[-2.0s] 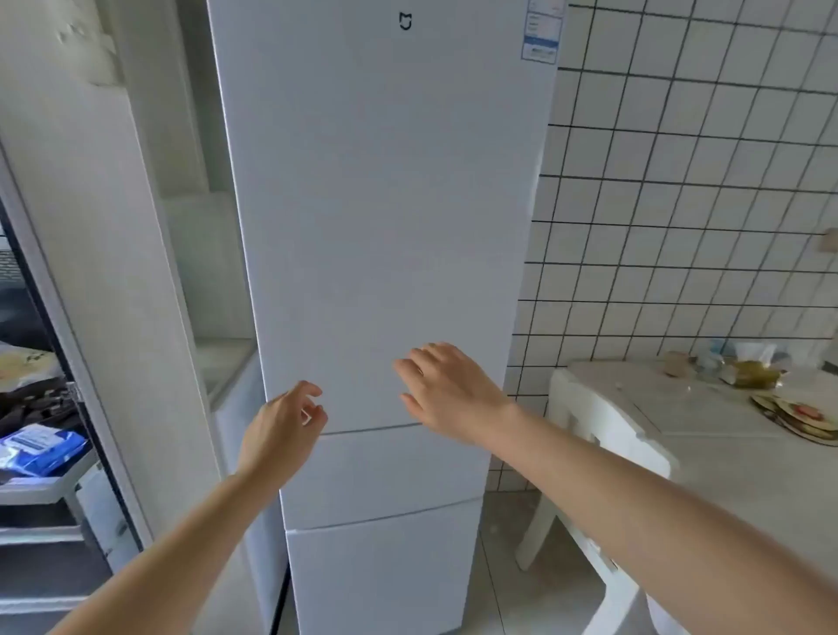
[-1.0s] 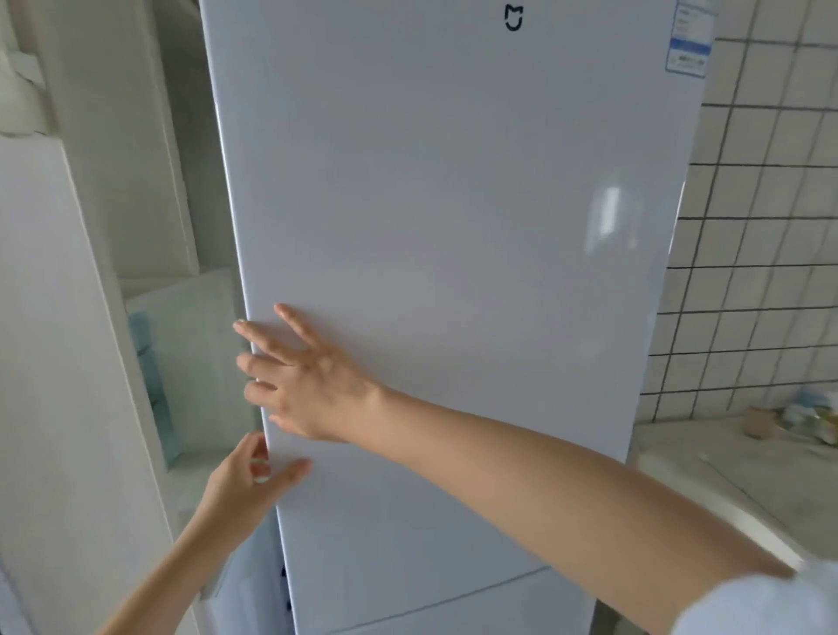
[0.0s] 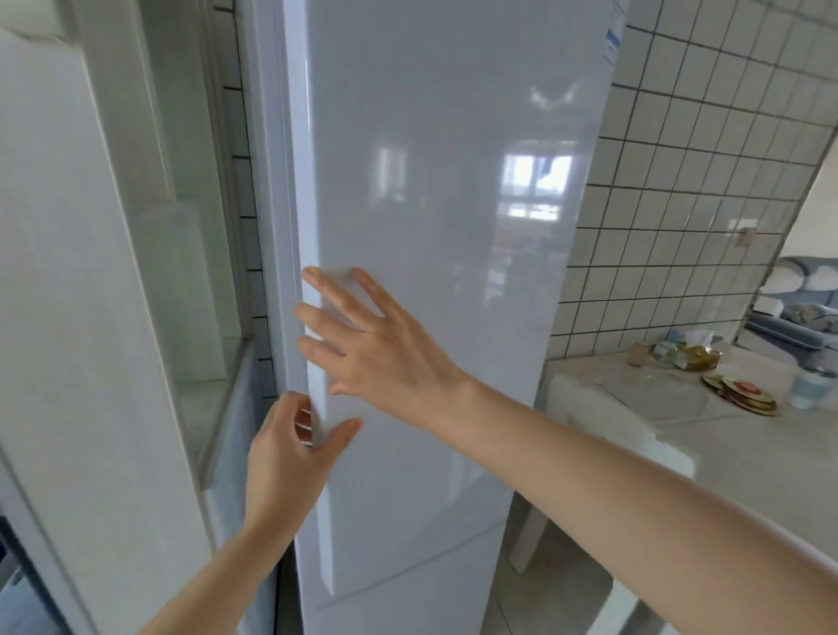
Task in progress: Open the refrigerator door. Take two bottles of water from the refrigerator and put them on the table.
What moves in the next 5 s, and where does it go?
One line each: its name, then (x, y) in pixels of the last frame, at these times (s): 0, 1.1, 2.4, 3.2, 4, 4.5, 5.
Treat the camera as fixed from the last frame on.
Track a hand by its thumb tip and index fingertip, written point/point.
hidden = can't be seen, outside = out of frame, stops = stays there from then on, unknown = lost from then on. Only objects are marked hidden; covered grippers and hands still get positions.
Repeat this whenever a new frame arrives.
white upper refrigerator door: (439, 275) (779, 296) (759, 277) (625, 310) stops
left hand: (357, 421)/(317, 427) outside outside (510, 449)/(520, 423) (423, 322)/(408, 303) (430, 301)/(403, 269) (433, 290)/(410, 266)
right hand: (337, 371)/(319, 330) outside outside (590, 401)/(580, 379) (459, 302)/(467, 290) (441, 286)/(455, 281) (434, 293)/(442, 284)

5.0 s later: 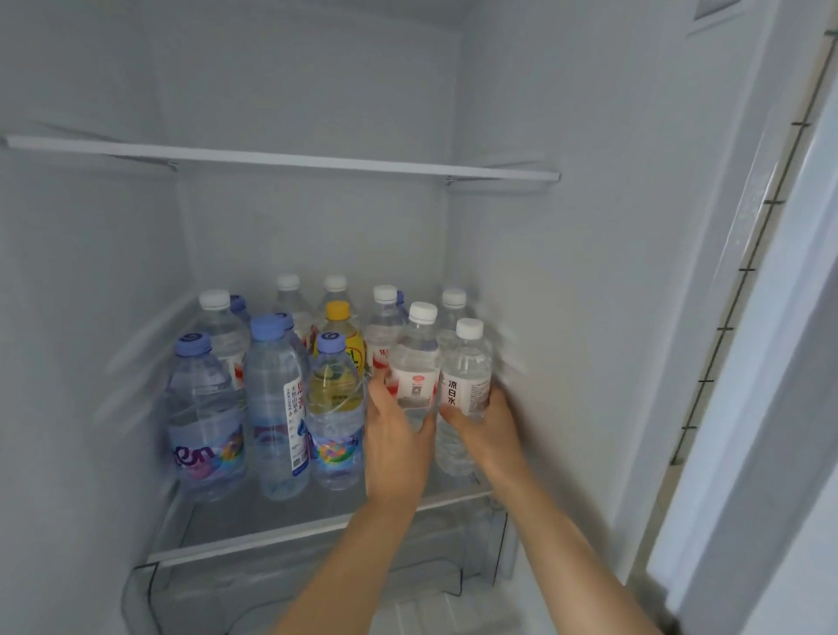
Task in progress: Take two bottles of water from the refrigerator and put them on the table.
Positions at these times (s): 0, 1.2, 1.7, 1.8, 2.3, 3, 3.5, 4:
white-capped water bottle with red and white label: (414, 382) outside hidden hidden hidden hidden hidden hidden
white-capped water bottle with black-lettered white label: (463, 393) outside hidden hidden hidden hidden hidden hidden
left hand: (436, 410)/(389, 365) outside unknown
right hand: (441, 413)/(459, 392) outside unknown

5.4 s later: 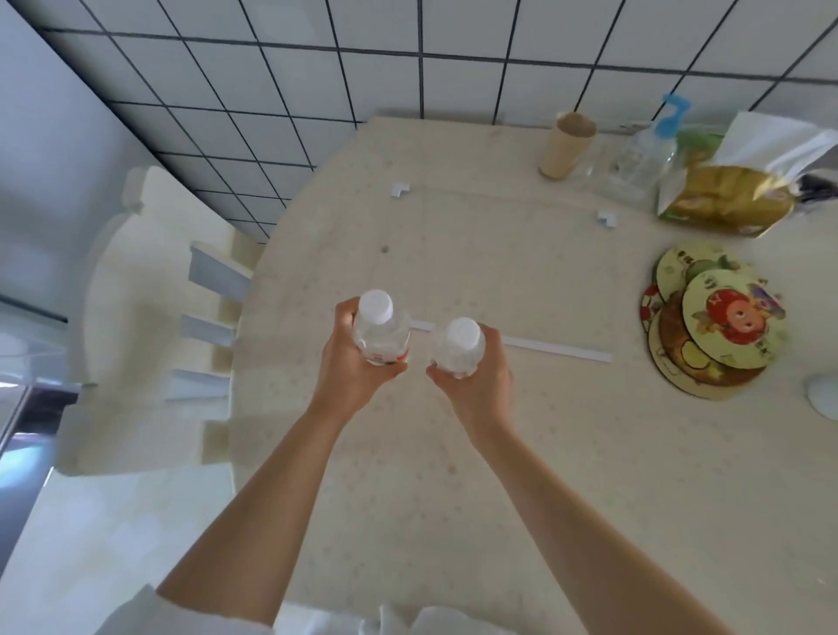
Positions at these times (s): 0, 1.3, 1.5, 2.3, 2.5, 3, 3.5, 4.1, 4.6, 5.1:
left hand: (413, 362)/(369, 310) (277, 583)/(287, 565) outside outside outside outside outside outside outside outside
right hand: (428, 369)/(467, 330) (393, 598)/(400, 569) outside outside outside outside outside outside outside outside

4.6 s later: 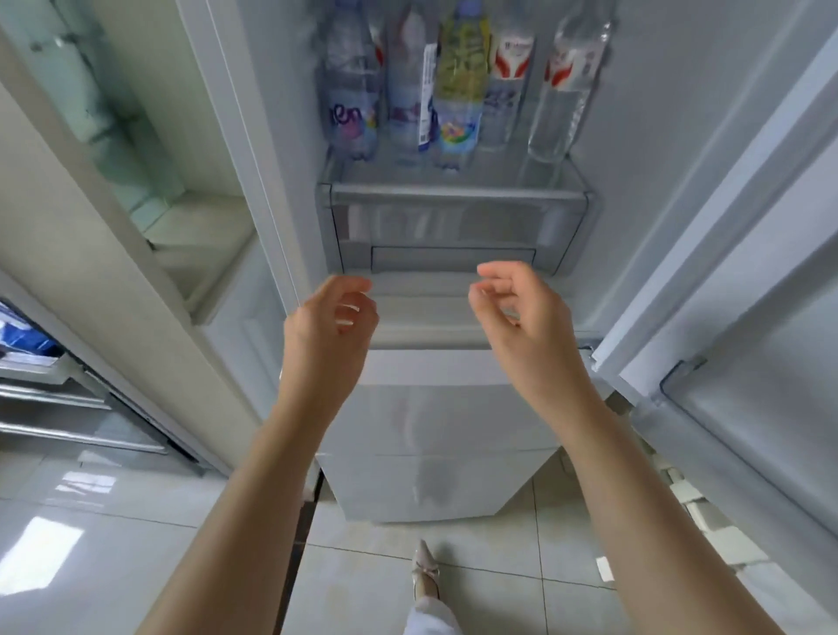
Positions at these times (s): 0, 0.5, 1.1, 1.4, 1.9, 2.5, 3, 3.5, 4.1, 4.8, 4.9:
small blue-capped water bottle with purple lettering: (351, 85) (351, 85) (352, 79) (353, 83) (347, 87) (419, 351) (569, 599) outside outside outside outside
small blue-capped water bottle with colorful label: (460, 89) (460, 89) (463, 101) (467, 102) (519, 115) (562, 378) outside outside hidden outside outside
left hand: (363, 304)/(374, 291) (377, 142)/(352, 111) (382, 118)/(321, 81) (383, 129)/(328, 86) (395, 127)/(328, 104) (455, 410)/(403, 348) outside/(557, 583) outside outside outside outside
right hand: (473, 289)/(477, 270) (462, 136)/(481, 119) (434, 120)/(466, 96) (432, 117)/(471, 94) (463, 134)/(524, 96) (499, 407)/(567, 380) outside outside unknown

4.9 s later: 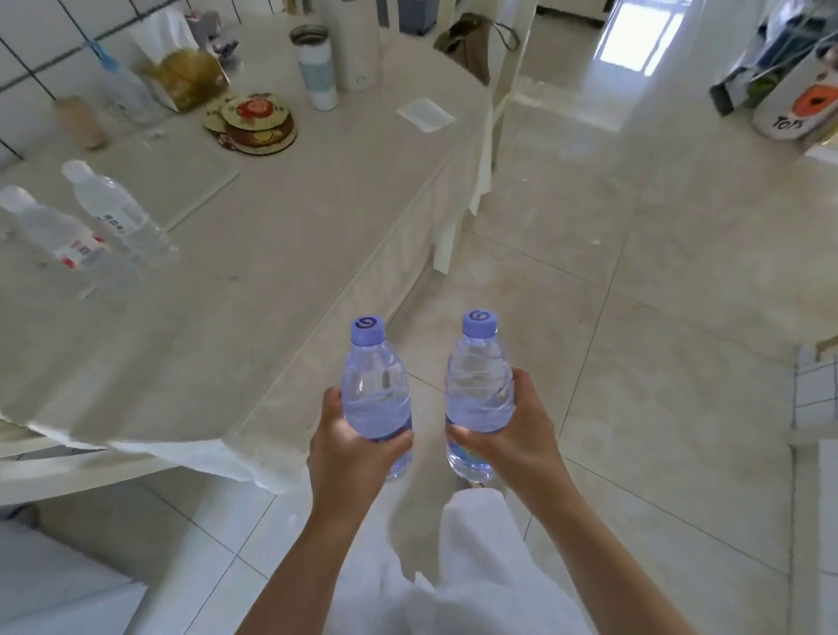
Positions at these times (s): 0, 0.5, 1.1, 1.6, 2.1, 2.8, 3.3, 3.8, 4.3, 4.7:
small blue-capped water bottle with purple lettering: (377, 397) (377, 297) (237, 234) (191, 197) (186, 212) (194, 226) (186, 213) stops
small blue-capped water bottle with colorful label: (479, 395) (456, 243) (288, 175) (217, 126) (195, 135) (203, 148) (211, 158) (211, 158) (211, 158) hidden
left hand: (408, 434)/(368, 398) (418, 294)/(376, 282) (264, 209)/(215, 206) (206, 166)/(161, 168) (196, 179)/(149, 172) (201, 186)/(166, 196) (189, 201)/(167, 200) (241, 258)/(238, 252) (384, 361)/(375, 352) (475, 517)/(466, 511)
right hand: (448, 436)/(482, 383) (451, 279)/(459, 243) (289, 206)/(289, 175) (223, 156)/(217, 122) (196, 159)/(185, 124) (203, 168)/(197, 144) (229, 171)/(230, 151) (286, 228)/(278, 220) (370, 308)/(352, 310) (433, 466)/(414, 477)

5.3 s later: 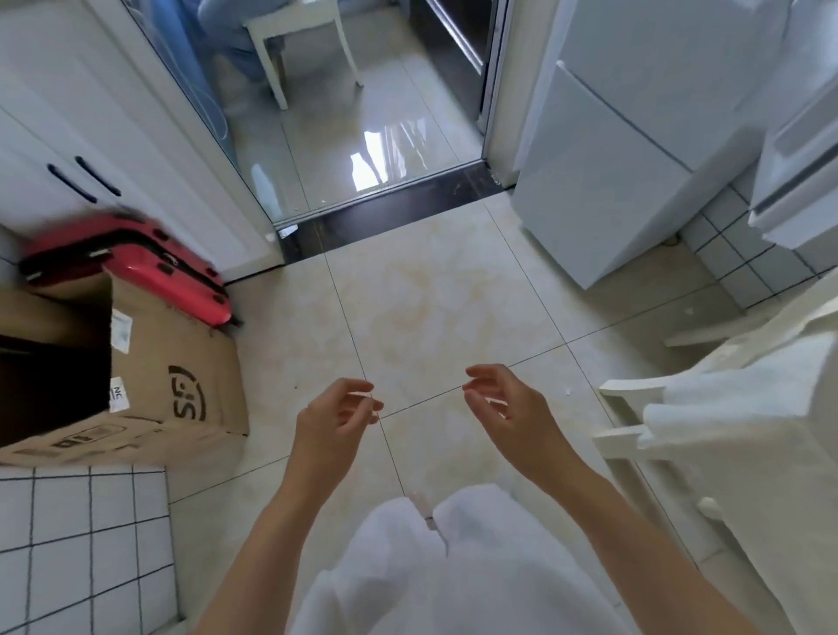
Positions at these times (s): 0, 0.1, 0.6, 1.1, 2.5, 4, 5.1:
left hand: (364, 400)/(373, 391) (362, 370)/(372, 361) (438, 185)/(443, 177) (484, 62)/(494, 44) outside outside outside
right hand: (468, 391)/(465, 372) (466, 357)/(462, 341) (508, 163)/(508, 156) (554, 37)/(559, 30) outside outside outside

